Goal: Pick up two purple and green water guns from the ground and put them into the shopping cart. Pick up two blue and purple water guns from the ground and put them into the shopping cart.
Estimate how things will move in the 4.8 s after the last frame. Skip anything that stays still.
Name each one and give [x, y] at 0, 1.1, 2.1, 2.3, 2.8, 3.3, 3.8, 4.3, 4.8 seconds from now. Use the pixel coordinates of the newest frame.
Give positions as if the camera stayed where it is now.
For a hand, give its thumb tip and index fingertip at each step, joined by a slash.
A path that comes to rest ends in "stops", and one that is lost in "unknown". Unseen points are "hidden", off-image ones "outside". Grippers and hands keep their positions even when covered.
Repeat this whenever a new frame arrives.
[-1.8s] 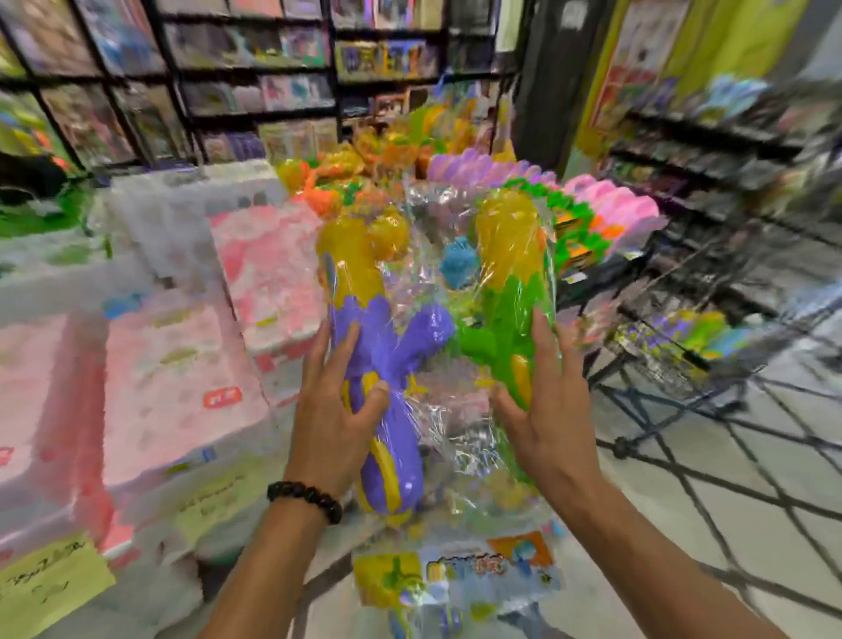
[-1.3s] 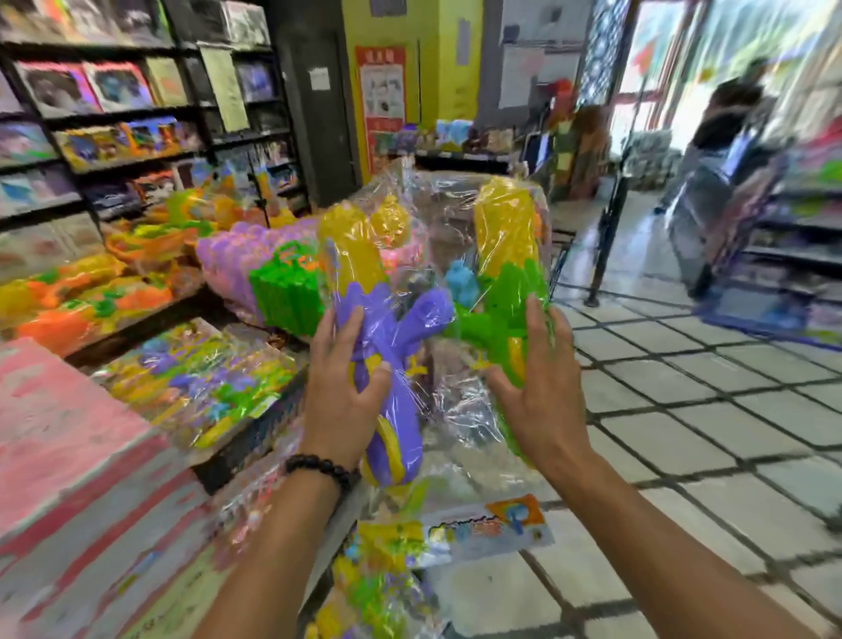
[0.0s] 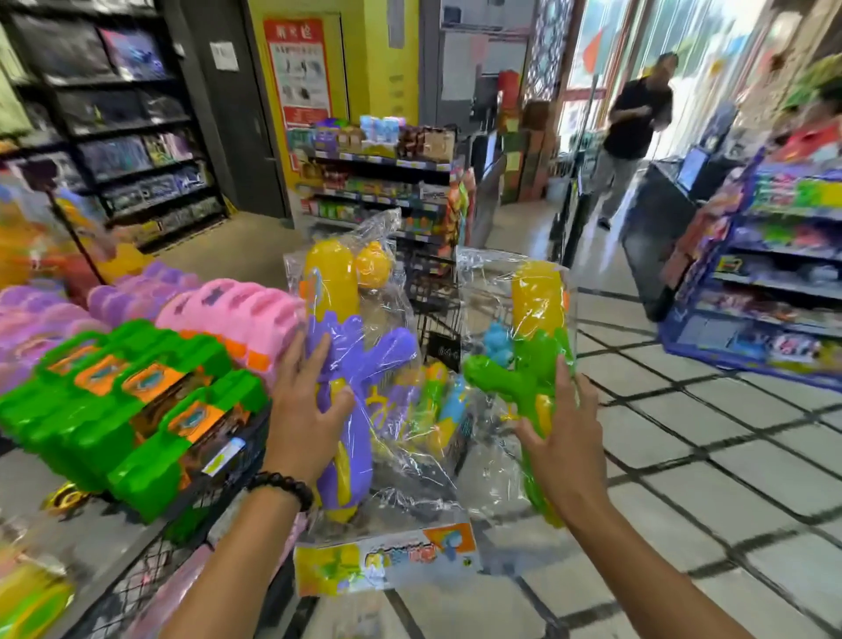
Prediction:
purple and yellow water gun in plastic bag: [339, 375] [373, 349] [404, 389] [396, 394] [392, 397] [391, 402] [391, 402] hidden hidden
green and yellow water gun in plastic bag: [539, 375] [491, 321] [440, 383] [430, 390] [421, 394] [418, 404] [418, 404] [418, 404] hidden
left hand: [345, 387]/[329, 335] [394, 333]/[392, 312] [405, 368]/[407, 359] [398, 371]/[401, 364] [397, 379]/[393, 365] [396, 355]/[392, 349] [378, 300]/[373, 296] [346, 342]/[323, 332] outside
right hand: [518, 415]/[569, 354] [485, 323]/[505, 290] [427, 369]/[445, 349] [416, 373]/[436, 356] [405, 378]/[426, 362] [404, 354]/[409, 341] [393, 294]/[385, 282] [361, 309]/[341, 298] [348, 532]/[301, 535]

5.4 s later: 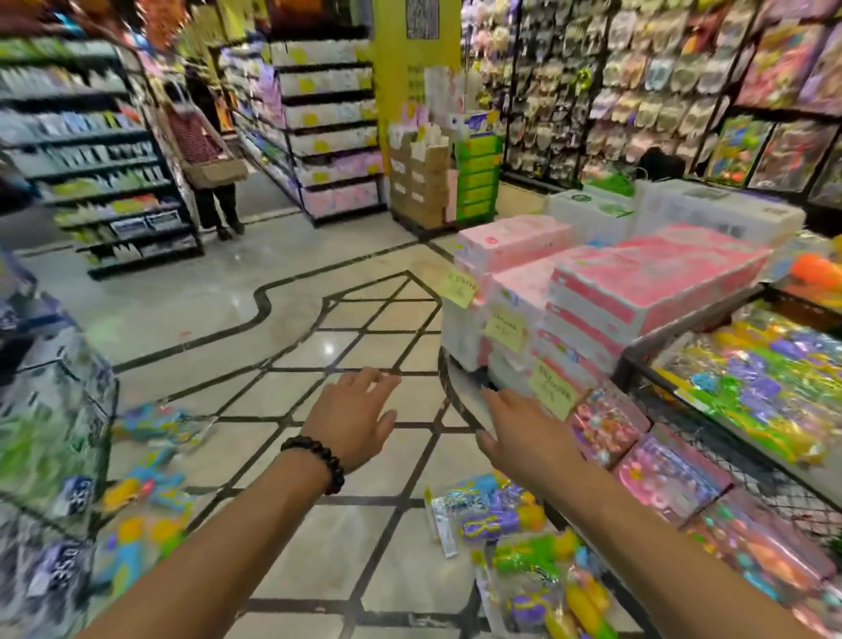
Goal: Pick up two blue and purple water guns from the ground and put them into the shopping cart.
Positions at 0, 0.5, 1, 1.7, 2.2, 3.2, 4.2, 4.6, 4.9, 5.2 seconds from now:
blue and yellow water gun in plastic bag: [474, 497] [474, 497] [474, 497] [474, 497] [474, 497] [491, 491] [529, 394] [601, 321] [650, 273] [730, 292]
purple and yellow water gun in plastic bag: [503, 522] [503, 522] [503, 522] [503, 522] [503, 522] [510, 519] [562, 432] [631, 360] [681, 329] [750, 385]
left hand: [397, 410]/[397, 376] [417, 315]/[424, 296] [451, 295]/[456, 292] [459, 350]/[466, 350] [449, 436]/[461, 436] [467, 499]/[483, 484] [492, 389]/[512, 376] [535, 318]/[562, 296] [560, 281]/[591, 252] [598, 294]/[647, 270]
right hand: [480, 428]/[484, 389] [460, 330]/[464, 316] [490, 311]/[497, 305] [485, 381]/[498, 385] [474, 465]/[485, 468] [477, 514]/[502, 508] [511, 426]/[547, 419] [561, 359]/[605, 338] [581, 328]/[632, 302] [613, 361]/[678, 342]

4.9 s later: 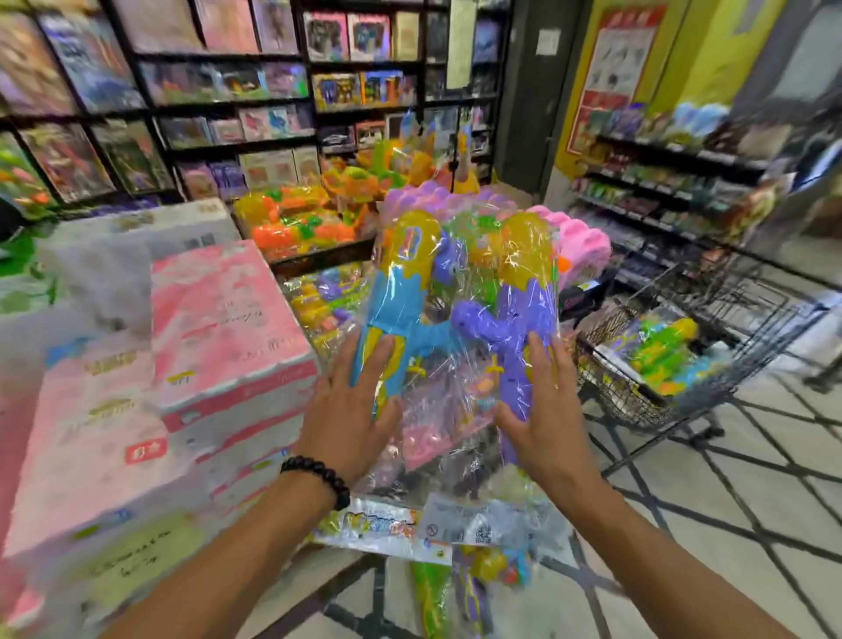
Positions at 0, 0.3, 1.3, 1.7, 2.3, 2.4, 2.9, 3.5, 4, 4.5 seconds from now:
blue and yellow water gun in plastic bag: [393, 310] [525, 265] [717, 223] [726, 213] [725, 241] [722, 247] [707, 289] [702, 313] [701, 333] [701, 332]
purple and yellow water gun in plastic bag: [526, 320] [664, 304] outside [824, 254] [778, 264] [771, 269] [750, 306] [744, 325] [732, 347] [731, 354]
left hand: [394, 402]/[385, 339] [513, 360]/[512, 300] [706, 278]/[706, 242] [717, 256]/[716, 230] [713, 272]/[719, 249] [712, 276]/[716, 254] [698, 311]/[702, 294] [689, 333]/[697, 316] [689, 345]/[695, 343] [686, 343]/[689, 333]
right hand: [496, 406]/[531, 335] [614, 385]/[672, 319] [839, 316]/outside [785, 280]/[831, 250] [752, 282]/[787, 261] [744, 288]/[779, 266] [727, 321]/[754, 306] [716, 335]/[745, 329] [701, 357]/[728, 350] [699, 356]/[718, 353]

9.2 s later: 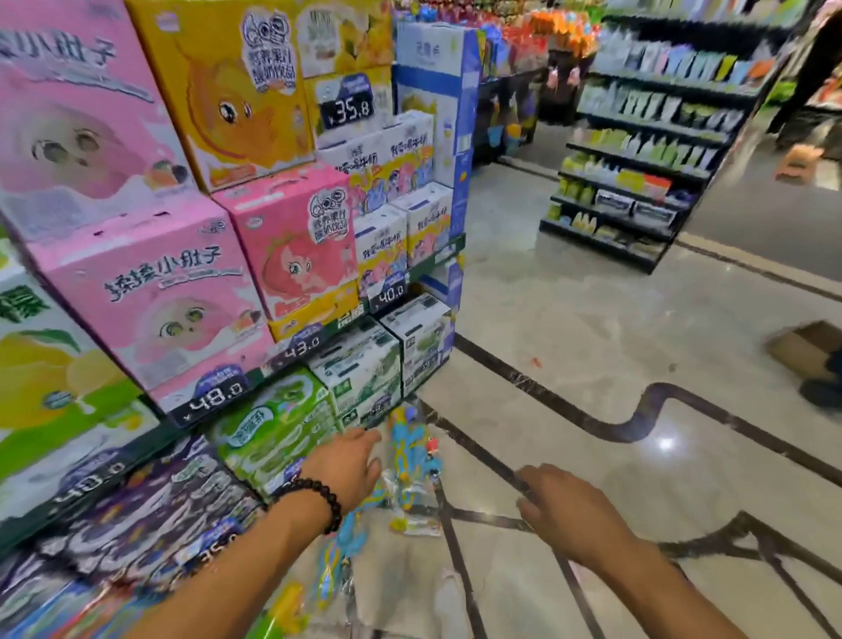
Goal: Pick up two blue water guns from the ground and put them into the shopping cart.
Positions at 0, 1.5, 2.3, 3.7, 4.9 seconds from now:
blue and yellow water gun in plastic bag: hidden [439, 379] [439, 379] [416, 451] [451, 455]
blue and yellow water gun in plastic bag: [405, 455] [405, 455] [405, 455] [399, 445] [417, 438]
left hand: [380, 454]/[380, 433] [425, 375]/[409, 381] [464, 405]/[458, 418] [408, 451]/[423, 476] [460, 458]/[452, 479]
right hand: [519, 493]/[516, 475] [440, 312]/[419, 314] [422, 363]/[413, 372] [409, 433]/[389, 444] [432, 429]/[410, 436]

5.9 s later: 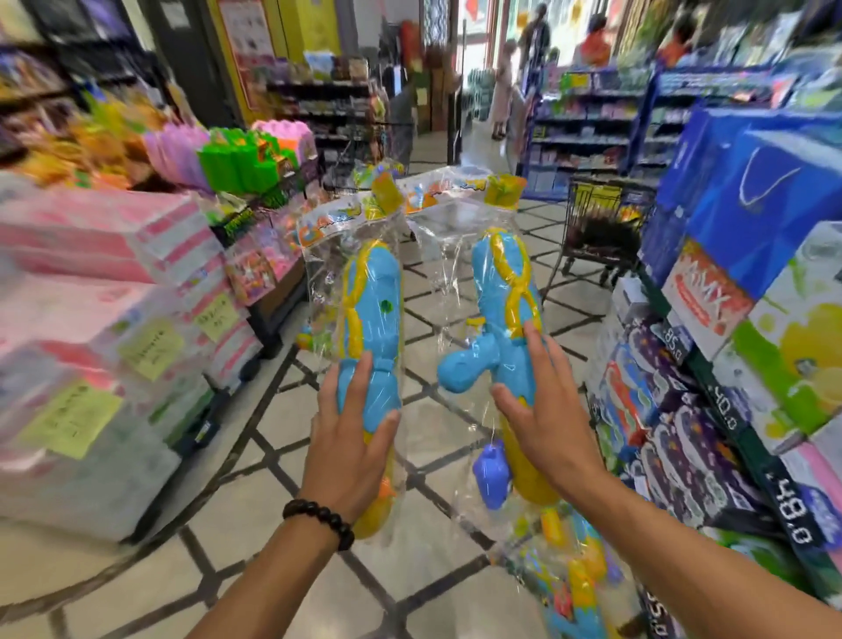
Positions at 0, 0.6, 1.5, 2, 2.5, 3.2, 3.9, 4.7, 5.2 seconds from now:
blue and yellow water gun in plastic bag: [370, 372] [346, 202] [322, 131] [344, 107] [331, 112] [350, 114] [355, 138] [353, 165] [353, 143]
blue and yellow water gun in plastic bag: [514, 352] [506, 208] [391, 134] [415, 120] [393, 113] [392, 117] [382, 137] [366, 163] [363, 139]
left hand: [394, 412]/[366, 354] [360, 234]/[339, 191] [332, 148]/[318, 122] [352, 123]/[343, 102] [339, 123]/[329, 109] [354, 124]/[349, 111] [357, 143]/[354, 135] [354, 173]/[352, 164] [350, 146]/[348, 143]
right hand: [499, 386]/[533, 322] [493, 227]/[520, 183] [383, 143]/[396, 113] [408, 126]/[422, 106] [389, 118]/[396, 101] [388, 120]/[396, 110] [379, 140]/[386, 133] [362, 166]/[370, 161] [360, 142]/[360, 135]

